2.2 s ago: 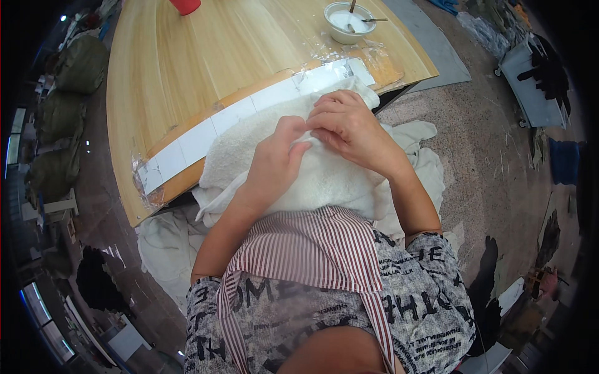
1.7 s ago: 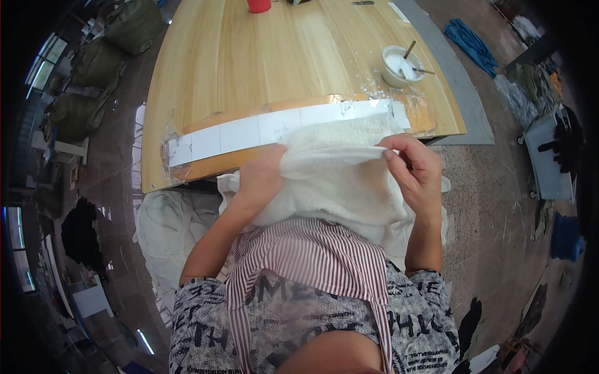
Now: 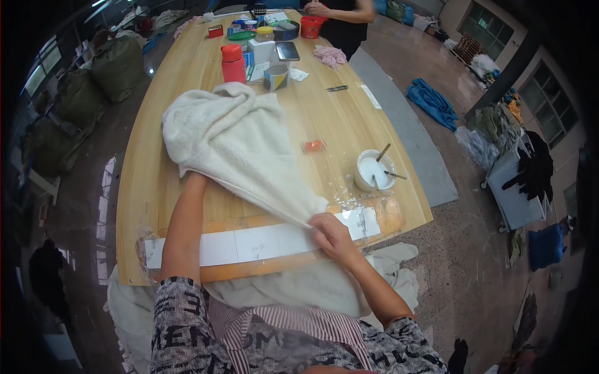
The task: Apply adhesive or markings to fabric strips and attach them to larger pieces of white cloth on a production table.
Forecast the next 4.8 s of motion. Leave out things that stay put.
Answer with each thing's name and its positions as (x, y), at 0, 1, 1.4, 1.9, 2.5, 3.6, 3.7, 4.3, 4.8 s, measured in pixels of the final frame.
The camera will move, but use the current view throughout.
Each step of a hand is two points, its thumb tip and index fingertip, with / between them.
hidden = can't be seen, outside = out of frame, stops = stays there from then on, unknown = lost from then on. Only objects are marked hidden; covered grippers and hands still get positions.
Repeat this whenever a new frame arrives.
white fleece garment: (239, 145) (225, 144) (232, 141) (235, 153) (238, 152) (232, 173) (232, 174) (242, 177) (237, 178)
small orange object: (314, 146) (320, 182) (322, 194) hidden hidden hidden hidden hidden hidden
left hand: (233, 141)/(227, 122) (311, 161)/(304, 152) (319, 180)/(320, 180) (302, 126)/(300, 124) (176, 187)/(174, 193) (166, 238)/(161, 232) (166, 240)/(163, 234) (237, 241)/(242, 233) (303, 236)/(306, 221)
right hand: (314, 232)/(311, 224) (302, 225)/(302, 219) (303, 229)/(301, 222) (300, 235)/(299, 227) (310, 215)/(308, 211) (328, 224)/(325, 218) (327, 224)/(324, 218) (326, 219)/(325, 214) (320, 227)/(320, 222)

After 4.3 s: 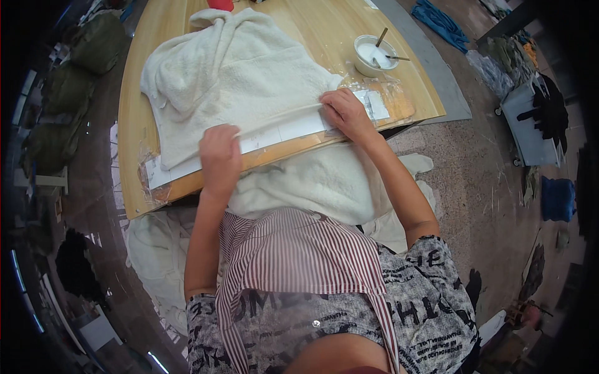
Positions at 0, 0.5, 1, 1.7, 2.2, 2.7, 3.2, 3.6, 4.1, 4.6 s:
thin applicator stick: (375, 62) (375, 62) (375, 62) (381, 43) (343, 108) (326, 110) (288, 117) (246, 133) (200, 155) (362, 52)
left hand: (232, 140)/(235, 129) (303, 129)/(304, 112) (321, 147)/(314, 118) (322, 150)/(323, 119) (320, 147)/(324, 119) (322, 141)/(322, 118) (329, 141)/(324, 119) (327, 131)/(327, 113) (329, 135)/(329, 115) (200, 98)/(194, 87)
right hand: (325, 109)/(324, 103) (320, 118)/(320, 112) (341, 116)/(341, 104) (382, 44)/(382, 43) (352, 105)/(348, 106) (330, 108)/(328, 108) (295, 111)/(293, 113) (249, 137)/(248, 132) (208, 158)/(204, 153) (381, 59)/(377, 53)

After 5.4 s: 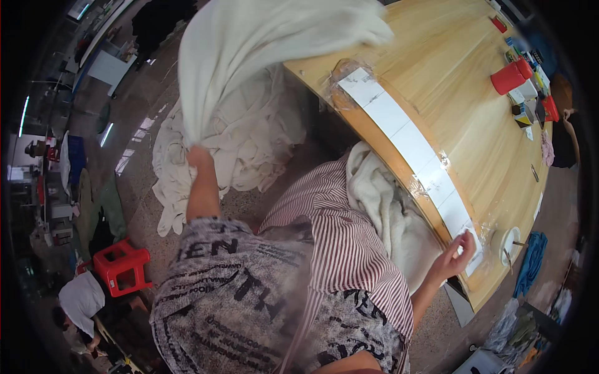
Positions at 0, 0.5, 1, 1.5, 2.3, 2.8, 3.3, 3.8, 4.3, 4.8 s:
white fleece garment: (257, 37) (248, 96) hidden hidden hidden hidden hidden hidden hidden hidden
white fleece garment: (393, 215) (396, 238) (404, 271) (426, 290) (437, 317) (377, 224) (402, 228) (377, 199) (385, 218) (387, 234)
left hand: (197, 141)/(194, 143) (327, 139)/(324, 143) (305, 106)/(321, 117) (295, 114)/(295, 113) (459, 177)/(476, 202) (357, 158)/(367, 140) (326, 42)/(352, 51) (344, 82)/(350, 86) (378, 112)/(378, 103) (430, 235)/(430, 239)
right hand: (459, 238)/(466, 232) (367, 221)/(374, 214) (407, 325)/(413, 304) (498, 349)/(504, 337) (473, 349)/(485, 329) (424, 215)/(409, 204) (456, 329)/(465, 322) (459, 250)/(459, 251) (456, 252)/(457, 252) (438, 275)/(443, 268)

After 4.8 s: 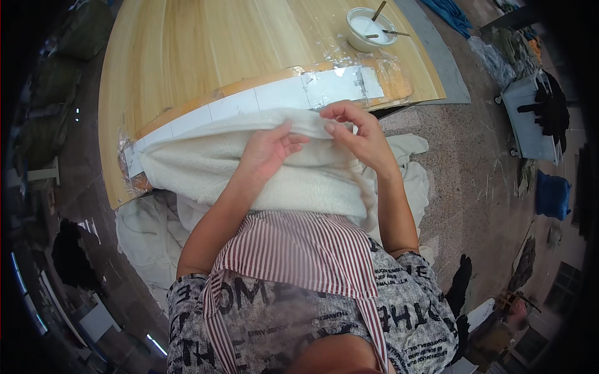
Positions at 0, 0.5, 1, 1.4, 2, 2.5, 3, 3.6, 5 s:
white fleece garment: (262, 168) (254, 164) (253, 160) (253, 164) (257, 160) (259, 152) stops
thin applicator stick: (372, 36) (372, 36) (372, 36) (372, 36) (372, 36) (372, 36) (366, 51) (359, 71) (223, 97)
left hand: (284, 120)/(295, 119) (292, 130)/(297, 130) (290, 128)/(294, 128) (289, 123)/(293, 126) (281, 185)/(278, 177) (310, 119)/(307, 95) (316, 130)/(307, 97) (318, 130)/(314, 99) (328, 128)/(321, 97)
right hand: (326, 125)/(324, 116) (292, 105)/(299, 110) (289, 101)/(292, 106) (315, 126)/(314, 111) (317, 99)/(311, 89) (310, 88)/(313, 80) (357, 42)/(366, 35) (381, 68)/(374, 68) (216, 97)/(220, 98)

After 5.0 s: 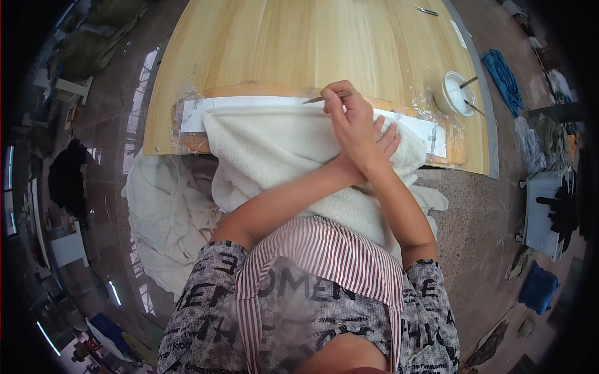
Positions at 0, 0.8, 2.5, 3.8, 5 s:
white fleece garment: (299, 159) (299, 159) (468, 123) (307, 152) (295, 129)
thin applicator stick: (323, 98) (469, 93) hidden (437, 89) (437, 89)
right hand: (317, 95)/(316, 97) (463, 97)/(467, 92) (524, 243)/(533, 224) (366, 236)/(361, 223) (362, 246)/(362, 226)

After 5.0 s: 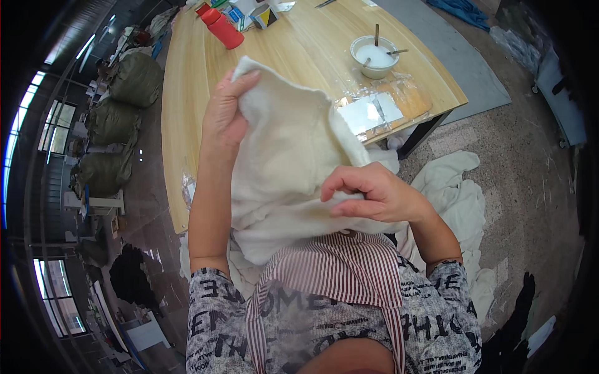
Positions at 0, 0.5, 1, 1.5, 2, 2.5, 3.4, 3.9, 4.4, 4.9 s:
white fleece garment: (290, 164) (318, 187) (323, 184) (328, 182) (332, 183) (332, 178) (332, 180) (331, 190) (324, 196) (317, 193)
left hand: (260, 81)/(264, 73) (320, 130)/(325, 125) (323, 131)/(325, 125) (317, 149)/(322, 140) (316, 169)/(314, 158) (330, 139)/(335, 126) (322, 144)/(316, 135) (336, 159)/(332, 150) (332, 156)/(329, 144) (294, 202)/(287, 179)
right hand: (335, 214)/(328, 199) (339, 139)/(341, 130) (340, 131)/(343, 121) (368, 105)/(362, 105) (375, 107)/(371, 102) (385, 110)/(380, 104) (390, 113)/(385, 108) (358, 141)/(357, 136) (343, 147)/(345, 143) (367, 135)/(368, 132)

